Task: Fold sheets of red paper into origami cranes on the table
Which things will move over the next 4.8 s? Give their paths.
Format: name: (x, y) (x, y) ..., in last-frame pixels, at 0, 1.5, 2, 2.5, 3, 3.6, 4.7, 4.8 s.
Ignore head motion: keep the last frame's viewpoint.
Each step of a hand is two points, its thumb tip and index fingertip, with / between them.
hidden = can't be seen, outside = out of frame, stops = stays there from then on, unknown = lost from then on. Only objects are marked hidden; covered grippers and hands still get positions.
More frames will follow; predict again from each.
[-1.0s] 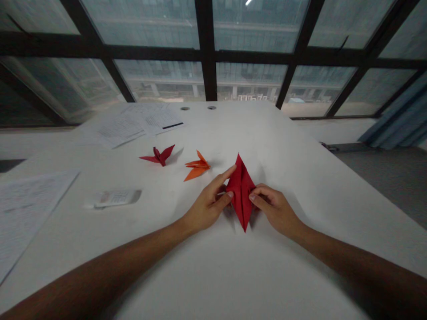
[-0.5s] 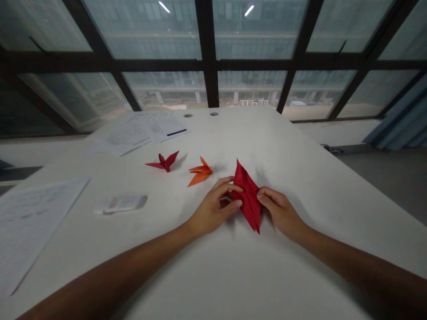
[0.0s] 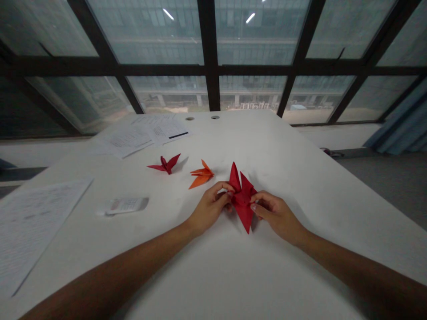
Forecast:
red origami paper sheet: (243, 197) (249, 212) (249, 206) (247, 203) (244, 203) (248, 203) (243, 199) (243, 199)
left hand: (234, 194)/(234, 194) (242, 208)/(241, 189) (244, 210)/(244, 193) (251, 222)/(245, 189) (253, 223)/(244, 190) (248, 214)/(239, 213) (236, 195)/(231, 187) (235, 196)/(229, 187)
right hand: (251, 205)/(249, 204) (256, 198)/(255, 184) (258, 195)/(258, 183) (258, 198)/(264, 194) (249, 211)/(250, 202) (254, 205)/(253, 201) (255, 202)/(258, 183) (256, 202)/(259, 192)

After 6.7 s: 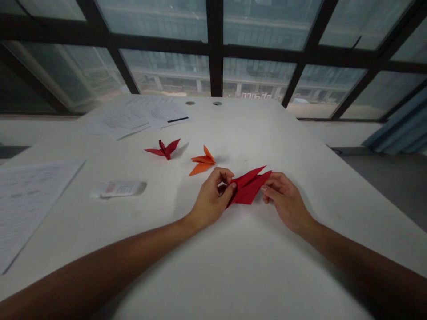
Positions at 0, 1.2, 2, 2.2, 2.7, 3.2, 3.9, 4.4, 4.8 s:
red origami paper sheet: (248, 188) (255, 183) (250, 187) (249, 180) (250, 183) (243, 183) (244, 179) stops
left hand: (234, 184)/(232, 180) (232, 184)/(242, 185) (231, 183)/(233, 182) (228, 178)/(228, 179) (221, 177)/(218, 175) (220, 170)/(215, 173) (223, 171)/(221, 176) (221, 170)/(217, 173) (219, 171)/(217, 170)
right hand: (261, 186)/(264, 179) (269, 191)/(265, 185) (272, 198)/(264, 188) (274, 186)/(271, 185) (272, 188)/(272, 193) (276, 193)/(269, 203) (257, 191)/(269, 167) (274, 173)/(280, 163) (275, 174)/(274, 173)

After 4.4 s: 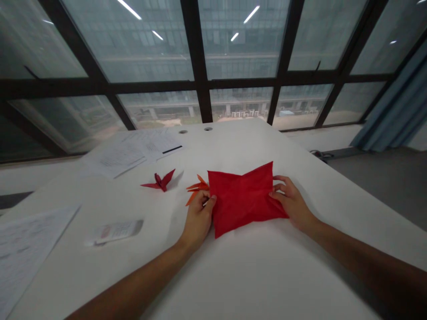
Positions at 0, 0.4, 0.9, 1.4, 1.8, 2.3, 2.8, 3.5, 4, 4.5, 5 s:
red origami paper sheet: (244, 198) (242, 201) (250, 216) (262, 241) (245, 212) (240, 206) (245, 193) (242, 198) (244, 198) (245, 198) (249, 207)
left hand: (217, 196)/(214, 199) (215, 198)/(214, 197) (223, 213)/(230, 210) (227, 234)/(249, 210) (220, 218)/(236, 209) (215, 209)/(230, 207) (221, 205)/(226, 198) (224, 214)/(237, 209) (227, 212)/(233, 206) (227, 215)/(232, 213) (247, 246)/(250, 218)
right hand: (269, 192)/(273, 180) (269, 192)/(269, 191) (272, 194)/(266, 190) (258, 231)/(244, 209) (273, 202)/(260, 205) (270, 209)/(258, 206) (269, 195)/(266, 184) (267, 204)/(258, 202) (273, 207)/(258, 194) (271, 198)/(264, 193) (278, 201)/(269, 206)

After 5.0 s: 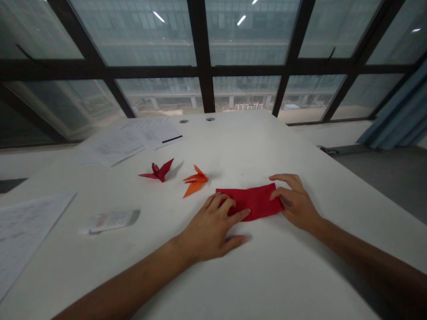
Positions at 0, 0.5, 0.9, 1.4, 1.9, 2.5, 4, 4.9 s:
red origami paper sheet: (251, 202) (246, 200) (237, 207) (235, 211) (235, 206) (244, 192) (245, 206) (236, 196)
left hand: (247, 241)/(251, 213) (246, 245)/(251, 218) (245, 241)/(248, 223) (223, 197)/(225, 193) (220, 194)/(224, 192) (242, 231)/(255, 213) (241, 239)/(257, 217) (229, 210)/(239, 203)
right hand: (282, 197)/(272, 201) (268, 192)/(271, 181) (254, 228)/(244, 199) (250, 237)/(241, 215) (259, 218)/(253, 211) (264, 204)/(263, 191) (263, 204)/(259, 192) (270, 194)/(270, 177)

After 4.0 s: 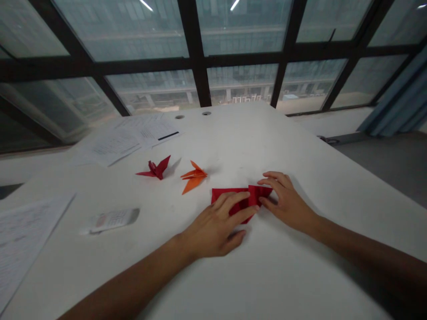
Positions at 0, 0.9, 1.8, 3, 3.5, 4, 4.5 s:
red origami paper sheet: (245, 199) (235, 190) (245, 193) (242, 188) (245, 190) (244, 185) (246, 193)
left hand: (242, 232)/(257, 210) (228, 204)/(239, 197) (231, 200)/(230, 191) (235, 205)/(233, 194) (244, 213)/(244, 203) (238, 204)/(239, 200) (230, 209)/(234, 206)
right hand: (262, 197)/(258, 185) (269, 187)/(269, 169) (271, 197)/(267, 182) (271, 191)/(262, 193) (263, 204)/(259, 204) (265, 198)/(263, 201) (263, 210)/(257, 210)

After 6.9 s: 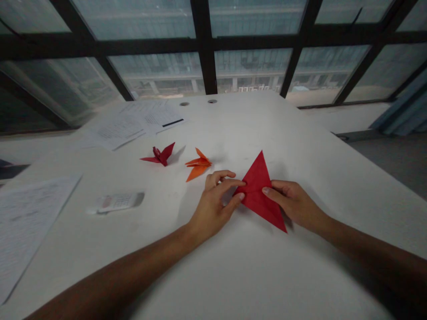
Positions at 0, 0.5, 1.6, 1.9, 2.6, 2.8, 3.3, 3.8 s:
red origami paper sheet: (258, 191) (248, 187) (247, 191) (247, 194) (247, 198) (246, 198) (251, 200) (251, 201)
left hand: (243, 195)/(246, 186) (248, 203)/(244, 194) (226, 188)/(225, 180) (226, 194)/(235, 183) (237, 203)/(246, 191) (236, 201)/(244, 187) (248, 222)/(252, 201) (248, 220)/(253, 202)
right hand: (259, 188)/(261, 199) (254, 198)/(250, 212) (269, 189)/(257, 178) (268, 191)/(254, 185) (257, 206)/(248, 198) (257, 205)/(247, 197) (266, 189)/(262, 187) (266, 187)/(262, 181)

